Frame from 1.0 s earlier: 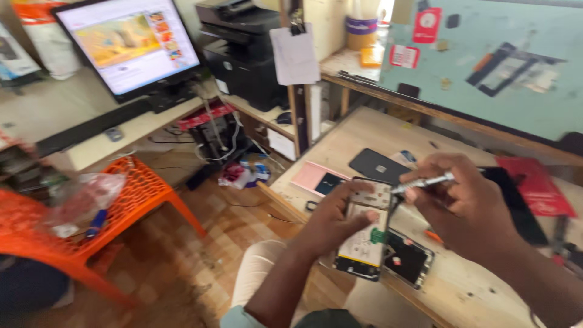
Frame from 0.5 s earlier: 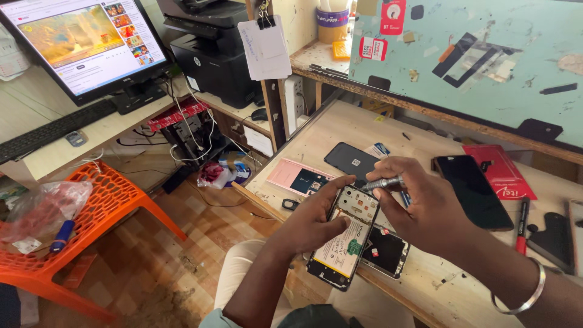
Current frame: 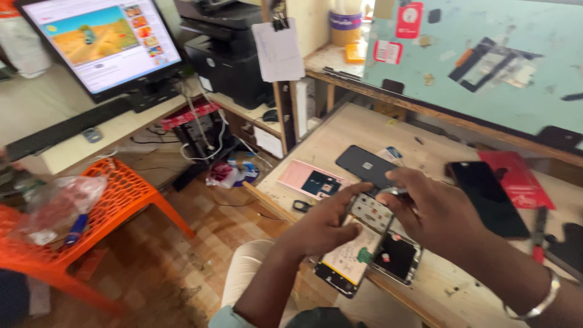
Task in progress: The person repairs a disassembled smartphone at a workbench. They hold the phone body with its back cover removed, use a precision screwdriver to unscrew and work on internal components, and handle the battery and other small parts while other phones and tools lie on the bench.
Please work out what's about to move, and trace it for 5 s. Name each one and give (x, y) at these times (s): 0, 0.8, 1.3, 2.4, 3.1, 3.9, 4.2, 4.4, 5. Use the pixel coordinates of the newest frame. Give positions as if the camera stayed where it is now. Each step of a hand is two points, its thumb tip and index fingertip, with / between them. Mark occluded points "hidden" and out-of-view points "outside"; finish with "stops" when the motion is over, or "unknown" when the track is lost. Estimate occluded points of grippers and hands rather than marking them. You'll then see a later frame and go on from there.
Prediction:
opened smartphone with exposed battery: (355, 244) (357, 246) (358, 246) (356, 247) (355, 250) (349, 236) (340, 220) stops
silver precision screwdriver: (395, 191) (393, 192) (391, 193) (383, 195) (385, 196) (423, 178) (390, 212) (387, 211) (387, 209)
left hand: (359, 230)/(369, 186) (361, 232)/(375, 190) (362, 231)/(374, 189) (361, 232)/(374, 191) (362, 234)/(376, 193) (350, 221)/(356, 176) (338, 204)/(334, 165) (337, 201)/(332, 163) (340, 203)/(348, 198)
right hand: (383, 200)/(392, 173) (384, 206)/(393, 176) (386, 206)/(388, 175) (379, 206)/(376, 176) (378, 206)/(382, 176) (411, 192)/(410, 153) (390, 229)/(379, 197) (384, 225)/(376, 197) (385, 224)/(376, 197)

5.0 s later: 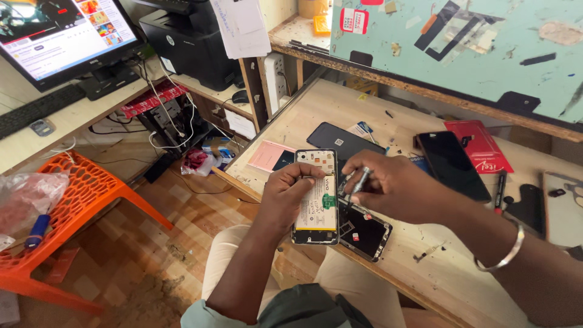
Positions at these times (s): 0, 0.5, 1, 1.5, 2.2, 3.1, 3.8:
opened smartphone with exposed battery: (316, 198) (322, 203) stops
silver precision screwdriver: (359, 184) (371, 162) (369, 162) (363, 163) (359, 166) (362, 167) (365, 168)
left hand: (313, 182)/(322, 176) (330, 196)/(334, 186) (337, 195)/(337, 188) (332, 193)/(330, 190) stops
right hand: (358, 199)/(348, 173) (369, 171)/(369, 145) (366, 170)/(370, 146) (363, 173)/(367, 146) (359, 177)/(361, 149) (359, 181)/(361, 152) (362, 181)/(362, 148)

